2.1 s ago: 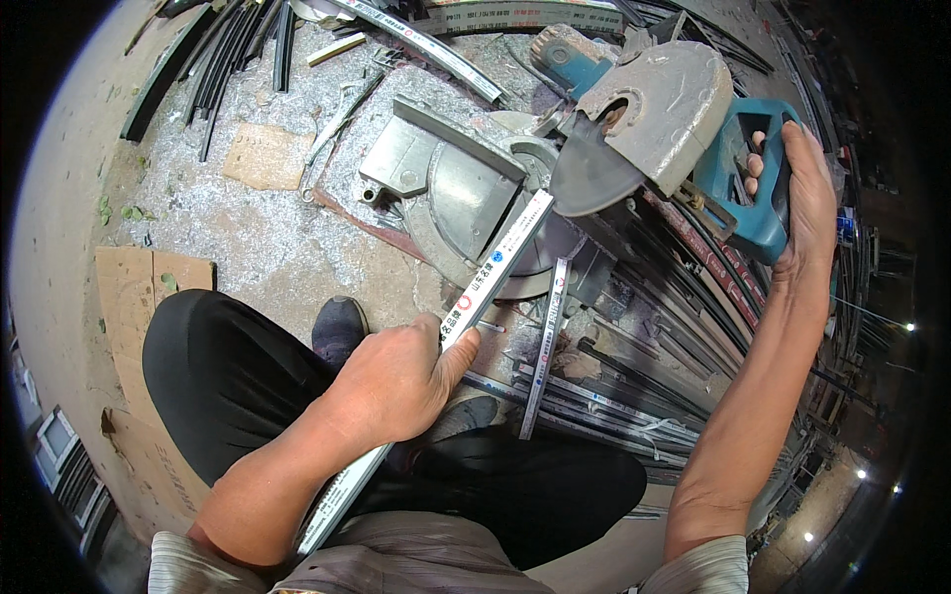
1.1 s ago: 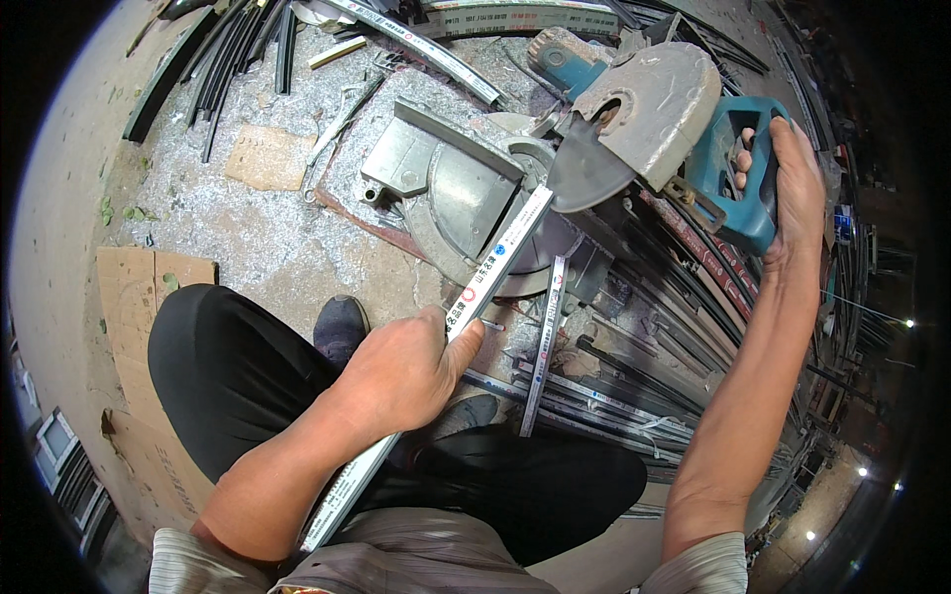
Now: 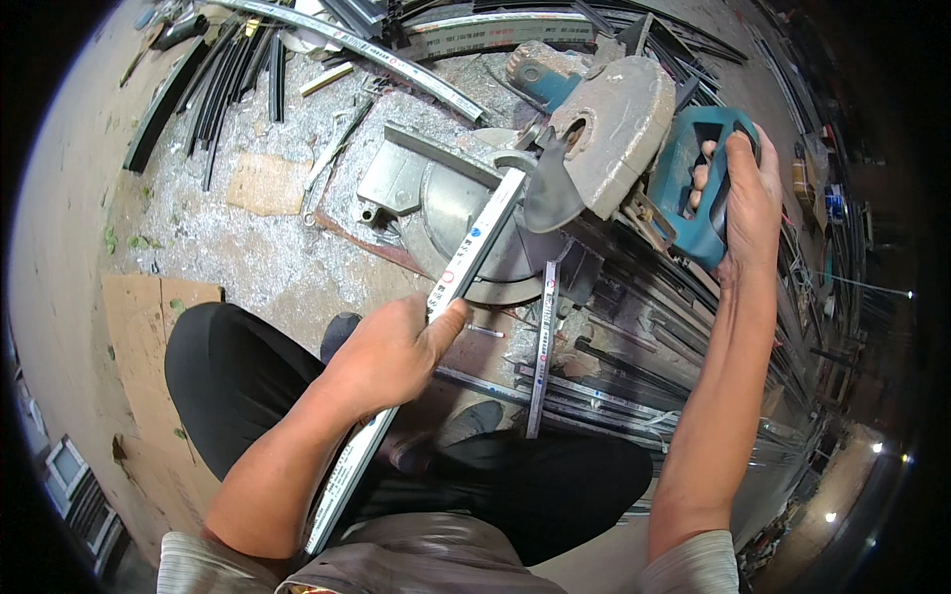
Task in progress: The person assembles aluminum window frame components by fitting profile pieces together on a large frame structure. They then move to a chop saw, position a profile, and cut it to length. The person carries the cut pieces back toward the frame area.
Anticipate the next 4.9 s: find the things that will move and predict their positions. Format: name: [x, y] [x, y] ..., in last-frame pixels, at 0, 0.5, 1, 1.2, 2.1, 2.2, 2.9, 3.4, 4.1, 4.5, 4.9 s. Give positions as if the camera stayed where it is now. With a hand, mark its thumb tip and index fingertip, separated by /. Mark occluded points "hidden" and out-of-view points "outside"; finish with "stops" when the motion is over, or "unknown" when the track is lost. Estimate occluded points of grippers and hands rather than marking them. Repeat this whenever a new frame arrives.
shorter aluminum profile with printed white film: [415, 345] [264, 221] [266, 198] [270, 230] [287, 241] stops
longer aluminum profile with printed white film: [538, 392] [538, 392] [538, 392] [538, 392] [616, 414] [650, 432] [515, 501] [502, 468] [518, 431] [518, 415] [514, 420]
chop saw head with teal handle: [624, 137] [637, 102] [643, 96] [642, 94] [642, 94] [642, 94] [642, 94] [642, 94] [652, 92] [635, 88] [639, 89]
left hand: [464, 305]/[421, 345] [293, 193]/[265, 256] [273, 213]/[253, 207] [278, 240]/[262, 228] [296, 204]/[280, 199] [303, 170]/[288, 183] [542, 432]/[515, 437] [526, 403]/[501, 435] [523, 371]/[506, 402] [523, 362]/[506, 400] [518, 358]/[503, 401]
right hand: [730, 129]/[735, 122] [734, 80]/[718, 79] [763, 118]/[739, 111] [678, 245]/[675, 241] [601, 398]/[619, 391] [636, 410]/[654, 401] [499, 471]/[504, 465] [573, 449]/[545, 461] [759, 109]/[730, 125] [723, 65]/[702, 79] [725, 64]/[704, 75]

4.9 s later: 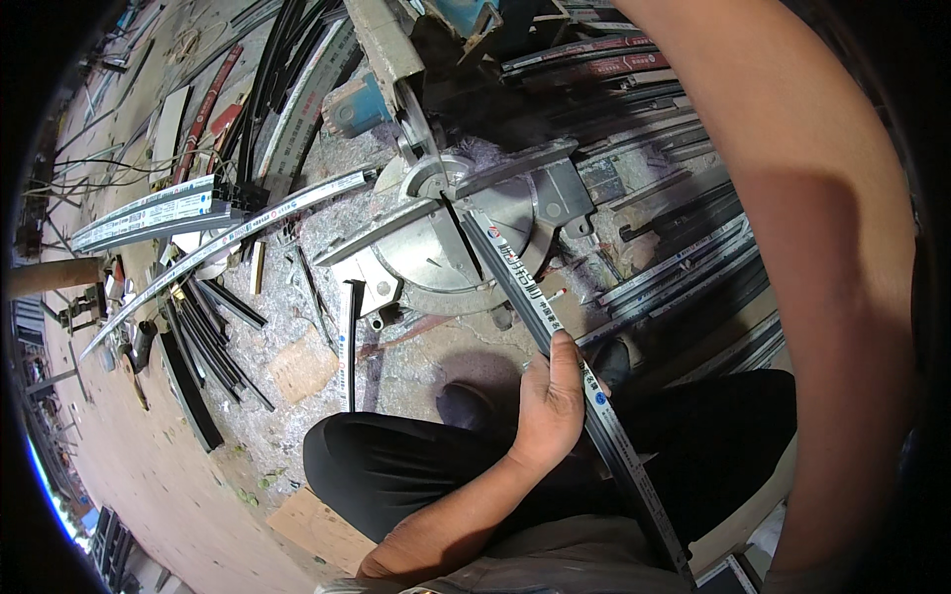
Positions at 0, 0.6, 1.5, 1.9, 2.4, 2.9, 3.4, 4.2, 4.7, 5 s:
chop saw head with teal handle: [401, 37] [401, 44] [408, 70] [411, 76] [413, 80] [414, 81] [416, 86] [421, 91] stops

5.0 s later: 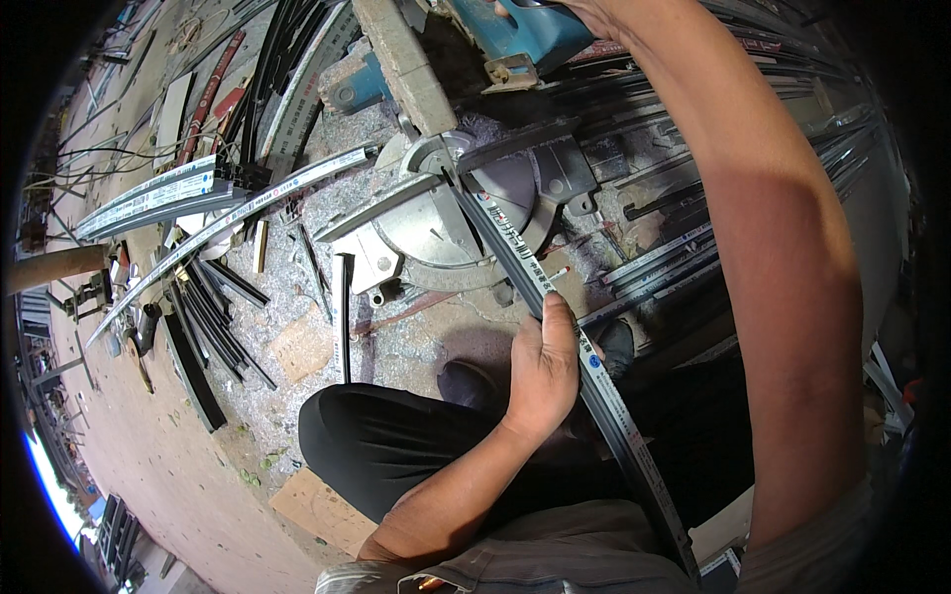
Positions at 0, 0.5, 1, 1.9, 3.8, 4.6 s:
shorter aluminum profile with printed white film: [345, 370] [345, 370] [345, 370] [345, 370] [352, 361] [323, 509]
longer aluminum profile with printed white film: [588, 365] [591, 365] [596, 363] [602, 359] [644, 393] [646, 593]
chop saw head with teal handle: [421, 68] [424, 71] [427, 76] [424, 73] [382, 28] [382, 28]
left hand: [552, 295]/[576, 328] [555, 291]/[578, 328] [561, 288]/[581, 322] [566, 282]/[585, 317] [353, 358]/[326, 350] [319, 539]/[317, 534]
right hand: outside outside outside outside [673, 420]/[679, 400] outside/[795, 577]

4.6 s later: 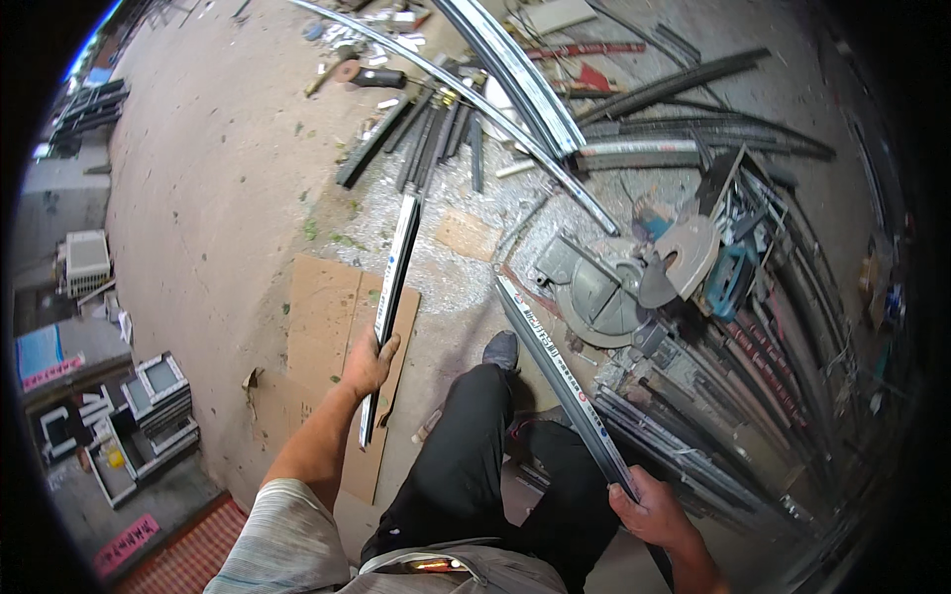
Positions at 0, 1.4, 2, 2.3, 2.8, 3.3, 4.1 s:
shorter aluminum profile with printed white film: [386, 316] [276, 414] [216, 352] [154, 324] [154, 266] [134, 223] [121, 185]
longer aluminum profile with printed white film: [605, 453] [472, 179] [233, 108] [214, 115] [202, 93] [161, 87] [144, 81]
left hand: [399, 337]/[387, 330] [265, 410]/[280, 419] [218, 370]/[233, 379] [145, 320]/[155, 325] [145, 267]/[153, 276] [129, 222]/[136, 231] [116, 180]/[120, 188]
right hand: [610, 490]/[624, 496] [464, 199]/[510, 194] [222, 123]/[250, 106] [205, 126]/[231, 113] [195, 101]/[211, 92] [156, 92]/[168, 85] [140, 84]/[148, 79]

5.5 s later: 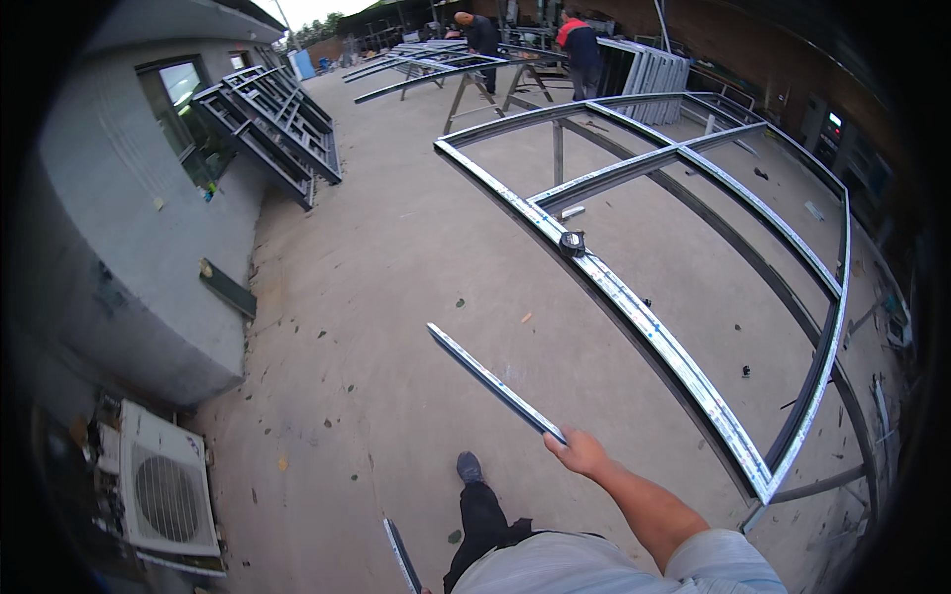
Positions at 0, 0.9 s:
shorter aluminum profile with printed white film: [410, 575] [366, 357]
longer aluminum profile with printed white film: [547, 429] [503, 199]
left hand: [425, 581]/[422, 593] [377, 364]/[368, 378]
right hand: [546, 440]/[561, 443] [500, 201]/[515, 211]

